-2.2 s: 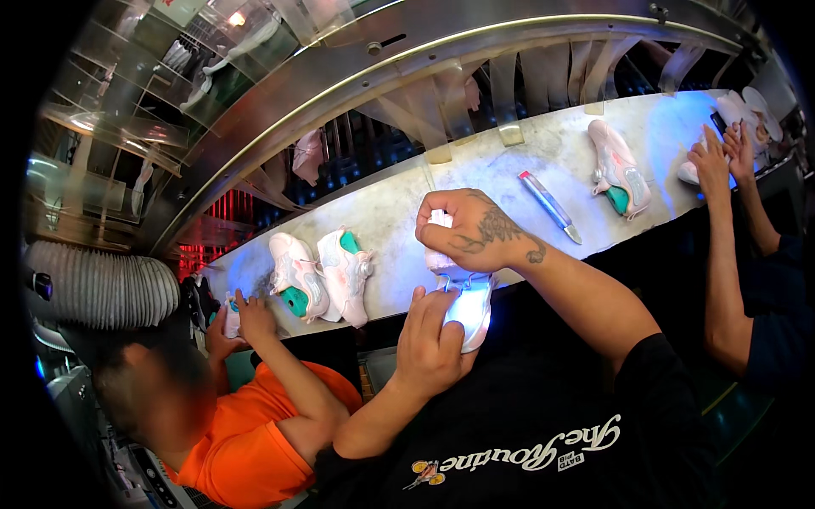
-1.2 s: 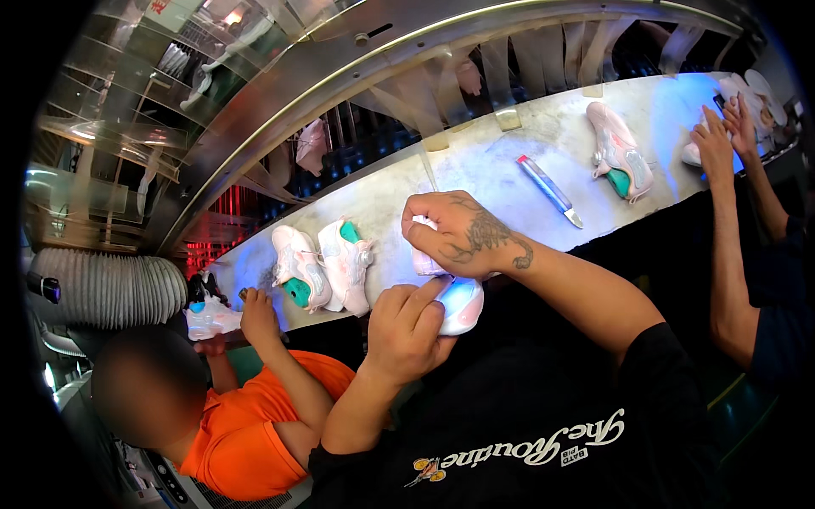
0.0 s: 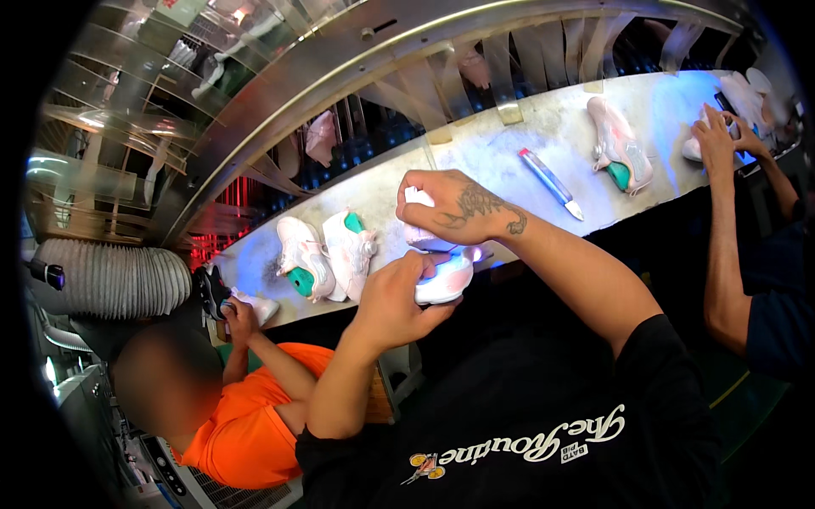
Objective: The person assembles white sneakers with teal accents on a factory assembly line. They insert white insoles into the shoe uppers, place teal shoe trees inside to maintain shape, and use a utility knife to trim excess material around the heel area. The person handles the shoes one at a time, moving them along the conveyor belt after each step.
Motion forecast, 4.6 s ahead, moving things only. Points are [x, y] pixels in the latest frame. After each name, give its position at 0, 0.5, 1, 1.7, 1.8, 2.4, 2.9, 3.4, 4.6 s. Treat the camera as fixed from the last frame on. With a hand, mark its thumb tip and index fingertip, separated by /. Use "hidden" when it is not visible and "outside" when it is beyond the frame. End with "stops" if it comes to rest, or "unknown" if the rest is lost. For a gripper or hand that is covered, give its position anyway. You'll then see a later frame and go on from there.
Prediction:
white and pink sneaker with sole: [433, 248] [481, 308] [478, 307] [479, 307] [480, 308] [472, 307] [464, 269] [463, 270] [413, 273]
left hand: [444, 302]/[427, 276] [489, 331]/[471, 306] [493, 347]/[474, 315] [494, 334]/[464, 313] [497, 331]/[466, 309] [496, 335]/[466, 273] [482, 304]/[455, 253] [487, 301]/[469, 253] [442, 325]/[397, 259]
right hand: [401, 212]/[406, 206] [481, 275]/[473, 259] [487, 342]/[485, 306] [486, 332]/[488, 294] [487, 334]/[492, 294] [489, 330]/[472, 274] [486, 313]/[456, 243] [472, 311]/[456, 227] [440, 299]/[429, 274]

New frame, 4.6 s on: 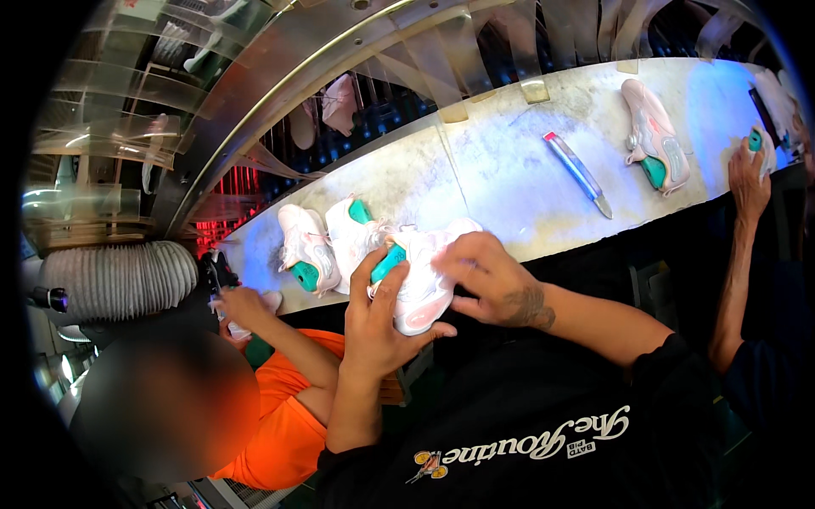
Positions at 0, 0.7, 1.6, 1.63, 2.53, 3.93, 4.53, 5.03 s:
white and pink sneaker with sole: [424, 274] [424, 277] [416, 269] [415, 269] [404, 249] [469, 233] [490, 200] [488, 200]
blue knife with red end: [578, 173] [578, 173] [578, 173] [578, 173] [578, 173] [578, 173] [580, 156] [541, 204]
left hand: [455, 329]/[405, 262] [436, 311]/[411, 266] [429, 307]/[404, 259] [429, 307]/[405, 258] [410, 284]/[392, 281] [480, 262]/[438, 216] [500, 243]/[472, 165] [504, 244]/[476, 164]
right hand: [453, 300]/[441, 276] [452, 299]/[445, 266] [449, 300]/[433, 281] [448, 299]/[433, 281] [419, 285]/[418, 206] [495, 225]/[483, 188] [560, 133]/[567, 132] [536, 172]/[544, 191]

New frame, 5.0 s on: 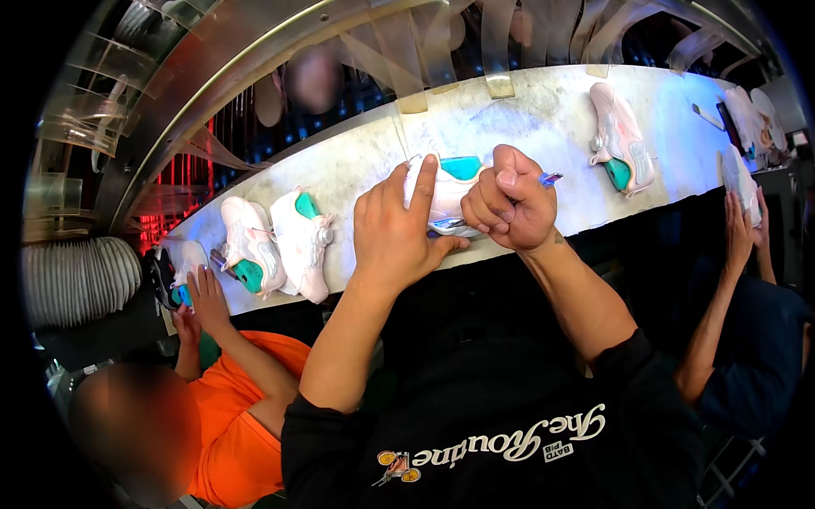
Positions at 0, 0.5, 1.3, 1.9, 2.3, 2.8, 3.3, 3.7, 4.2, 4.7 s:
white and pink sneaker with sole: [446, 196] [451, 206] [452, 201] [464, 208] [453, 226] [413, 240] [404, 242] [430, 223] [452, 214] [434, 264]
blue knife with red end: [507, 201] [585, 179] [518, 159] [540, 183] [548, 171] [519, 176] stops
left hand: [459, 242]/[435, 157] [462, 240]/[439, 173] [476, 228]/[463, 179] [484, 225]/[459, 185] [481, 255]/[460, 210] [444, 279]/[394, 221] [445, 283]/[389, 220] [459, 249]/[429, 210] [483, 252]/[444, 198] [427, 321]/[402, 205]
right hand: [503, 168]/[510, 188] [529, 176]/[544, 167] [510, 107]/[501, 157] [533, 135]/[530, 170] [510, 160]/[525, 185] [453, 258]/[428, 167] [413, 286]/[373, 190] [438, 267]/[443, 181] [463, 250]/[472, 172] [446, 320]/[411, 203]

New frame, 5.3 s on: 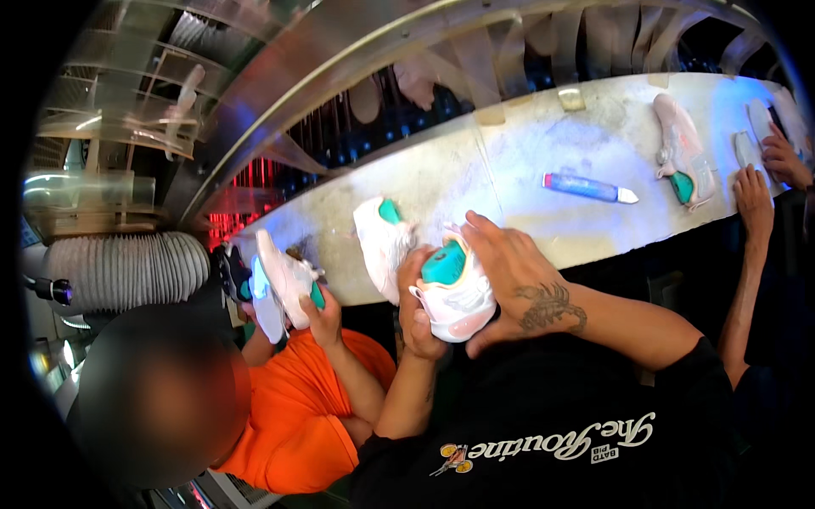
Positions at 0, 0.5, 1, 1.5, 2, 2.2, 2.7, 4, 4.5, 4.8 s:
white and pink sneaker with sole: [456, 288] [452, 295] [439, 285] [490, 208] [481, 201] [499, 199] hidden hidden hidden hidden
blue knife with red end: [590, 188] [590, 188] [590, 188] [589, 188] [616, 195] stops
pale pink shoe upper: hidden hidden hidden hidden hidden hidden hidden [526, 67] [451, 221] [481, 243]
white shoe sole: hidden hidden hidden hidden hidden hidden hidden hidden outside [549, 219]
left hand: [423, 315]/[420, 256] [444, 336]/[433, 294] [452, 311]/[434, 267] [483, 253]/[455, 217] [460, 221]/[456, 196] [483, 242]/[478, 212] [512, 253]/[492, 229] [542, 58]/[523, 50] [470, 273]/[462, 246] [504, 296]/[490, 272]
right hand: [471, 325]/[464, 228] [470, 300]/[460, 248] [467, 309]/[458, 233] [593, 207]/[598, 184] [552, 250]/[568, 210] [494, 277]/[525, 210] unknown

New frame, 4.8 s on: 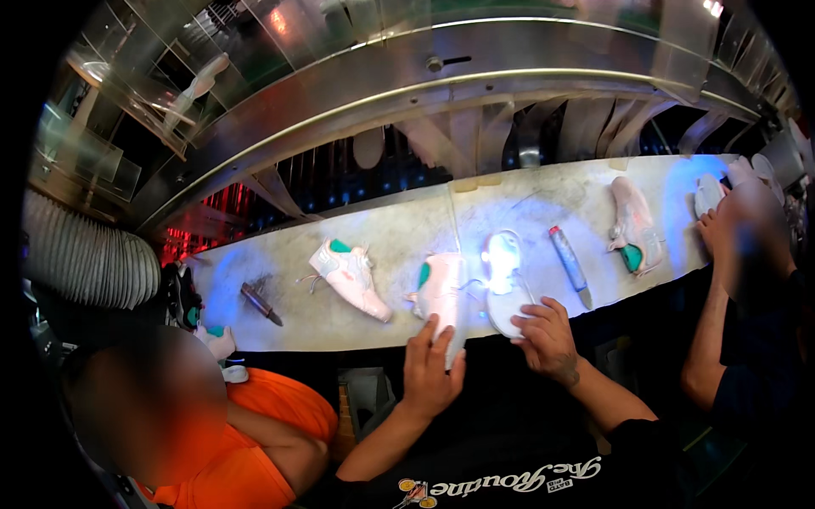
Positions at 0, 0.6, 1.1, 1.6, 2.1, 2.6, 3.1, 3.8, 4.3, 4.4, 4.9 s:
pale pink shoe upper: [441, 300] [475, 316] [454, 295] [458, 322] [452, 326] [453, 329] [451, 333] [450, 334] [462, 326] [459, 324] [456, 334]
white shoe sole: [507, 282] [519, 303] [517, 303] [514, 303] [510, 304] [492, 320] stops
left hand: [459, 352]/[449, 328] [490, 359]/[502, 355] [465, 335]/[466, 318] [471, 309]/[476, 303] [470, 300]/[472, 293] [473, 295]/[474, 285] [473, 295]/[479, 287] [477, 303]/[481, 296] [468, 301]/[491, 276] [463, 297]/[474, 276] [481, 298]/[487, 291]
right hand: [515, 336]/[520, 326] [525, 363]/[532, 355] [531, 315]/[529, 291] [521, 296]/[516, 284] [518, 300]/[518, 291] [491, 304]/[494, 298] [498, 300]/[500, 295] [497, 301]/[500, 299] [509, 313]/[513, 291] [510, 312]/[512, 296] [497, 301]/[500, 291]

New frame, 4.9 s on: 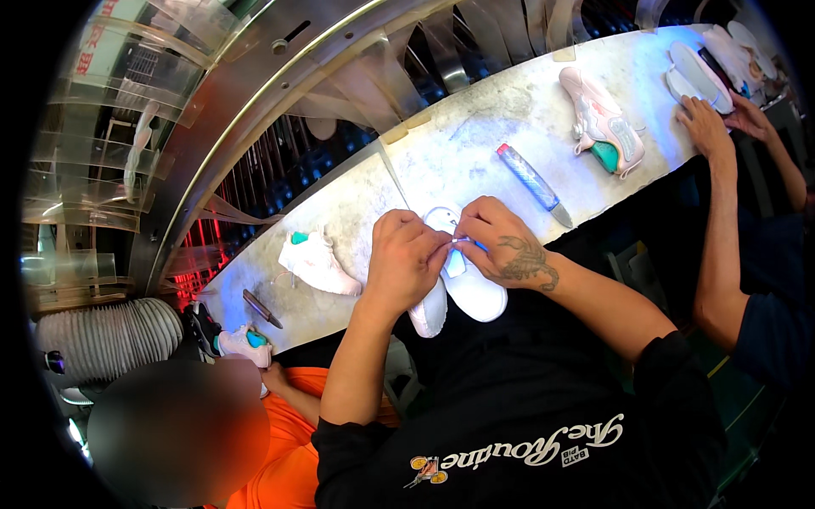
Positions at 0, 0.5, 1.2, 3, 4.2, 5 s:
pale pink shoe upper: [425, 293] [426, 294] [426, 295] [425, 299] [425, 281] [486, 303]
white shoe sole: [467, 270] [464, 270] [464, 268] [462, 269] [466, 318] [510, 368]
left hand: [443, 249]/[446, 240] [435, 250]/[434, 243] [439, 245]/[439, 238] [438, 250]/[437, 242] [419, 328]/[397, 303] [509, 380]/[483, 363]
right hand: [461, 247]/[460, 236] [452, 244]/[457, 236] [467, 258]/[456, 254] [462, 249]/[451, 228] [483, 342]/[471, 330] [517, 363]/[520, 354]

